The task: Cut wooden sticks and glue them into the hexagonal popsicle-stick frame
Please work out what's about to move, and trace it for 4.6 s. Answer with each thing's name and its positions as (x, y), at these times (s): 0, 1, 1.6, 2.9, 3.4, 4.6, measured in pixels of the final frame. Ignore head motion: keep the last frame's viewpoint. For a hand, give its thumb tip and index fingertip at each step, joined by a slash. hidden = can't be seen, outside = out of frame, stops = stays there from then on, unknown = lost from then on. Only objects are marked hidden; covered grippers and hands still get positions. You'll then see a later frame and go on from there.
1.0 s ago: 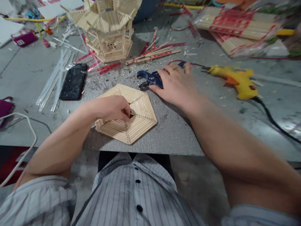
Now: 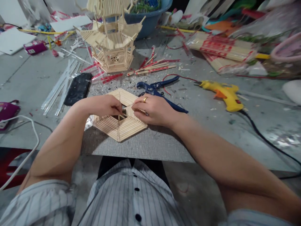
short wooden stick piece: (123, 115) (129, 106) (126, 113) (126, 113) (126, 112) (127, 103)
left hand: (118, 114)/(120, 117) (130, 111)/(128, 113) (123, 118)/(122, 120) (123, 119)/(124, 120) (123, 119)/(123, 119) (127, 104)/(125, 107)
right hand: (135, 112)/(132, 111) (133, 109)/(131, 110) (132, 116)/(131, 114) (132, 118)/(128, 119) (132, 118)/(128, 118) unknown

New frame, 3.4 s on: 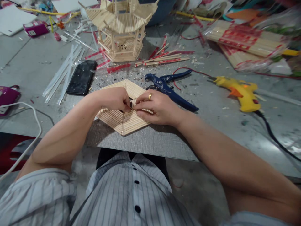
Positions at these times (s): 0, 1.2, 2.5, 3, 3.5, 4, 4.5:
yellow hot glue gun: (240, 90) hidden (168, 106) (166, 107) (166, 107) (167, 107) (170, 105)
short wooden stick piece: (131, 105) (133, 95) (134, 79) stops
left hand: (128, 112)/(127, 112) (133, 96)/(130, 99) (133, 78)/(129, 82) stops

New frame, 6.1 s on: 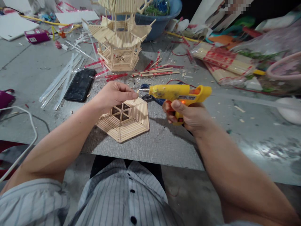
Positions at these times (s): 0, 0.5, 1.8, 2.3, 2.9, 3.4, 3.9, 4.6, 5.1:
yellow hot glue gun: (181, 94) (181, 94) (258, 83) (227, 94) (204, 103) stops
short wooden stick piece: (137, 94) (137, 94) (130, 110) (129, 111) stops
left hand: (138, 96)/(134, 98) (138, 97)/(134, 99) (129, 111)/(124, 113) (126, 114)/(122, 115) (125, 118)/(123, 120) stops
right hand: (170, 103)/(168, 108) (170, 101)/(169, 109) (250, 74)/(231, 86) unknown

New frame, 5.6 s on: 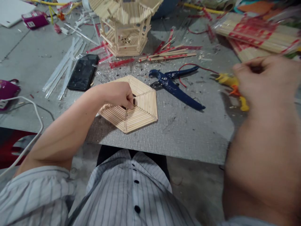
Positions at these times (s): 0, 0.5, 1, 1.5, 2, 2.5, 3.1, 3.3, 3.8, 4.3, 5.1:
left hand: (131, 109)/(128, 109) (131, 108)/(128, 109) (133, 109)/(128, 109) (132, 109)/(129, 109) (131, 108)/(128, 109) (130, 108)/(129, 109) (131, 109)/(129, 109) (130, 109)/(129, 110) (130, 109)/(129, 110) (130, 108)/(128, 110) (118, 80)/(116, 80)
right hand: (232, 71)/(233, 69) (232, 72)/(230, 69) (230, 69)/(225, 69) (231, 69)/(227, 70) (228, 73)/(227, 73) (230, 74)/(226, 73) (229, 75)/(228, 71) (229, 74)/(228, 71) (227, 73)/(228, 71) (227, 73)/(226, 69) (172, 95)/(175, 90)

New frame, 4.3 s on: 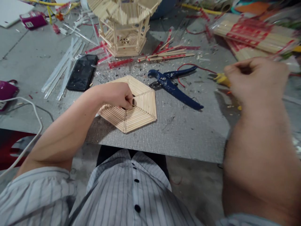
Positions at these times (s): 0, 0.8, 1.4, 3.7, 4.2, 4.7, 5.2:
hexagonal wooden stick frame: (127, 103) (127, 103) (127, 103) (130, 119) (135, 125) stops
left hand: (129, 109)/(128, 110) (117, 80)/(115, 80) (118, 83)/(119, 82) unknown
right hand: (225, 73)/(223, 70) (171, 95)/(174, 91) (173, 90)/(172, 88) (154, 113)/(148, 108) (146, 121)/(137, 109) (147, 119)/(138, 115) (144, 127)/(139, 121)

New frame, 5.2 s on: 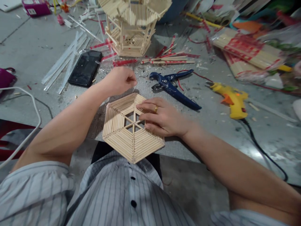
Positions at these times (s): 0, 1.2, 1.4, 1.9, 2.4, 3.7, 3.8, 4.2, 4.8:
hexagonal wooden stick frame: (134, 124) (136, 110) (137, 110) (136, 112) (130, 108) stops
long wooden stick: hidden hidden hidden hidden hidden hidden hidden (168, 59) (156, 60)
left hand: (134, 84)/(134, 85) (127, 84)/(124, 85) (125, 85)/(122, 87) (131, 76)/(128, 80) (128, 75)/(126, 79) (126, 72)/(127, 77) (127, 73)/(127, 77) (136, 73)/(137, 75) (140, 78)/(139, 84)
right hand: (144, 126)/(139, 120) (152, 104)/(149, 101) (157, 100)/(155, 100) (155, 104)/(152, 101) (154, 106)/(150, 104) (166, 60)/(165, 62) (167, 60)/(166, 61) (167, 51)/(167, 44) (174, 80)/(177, 75)

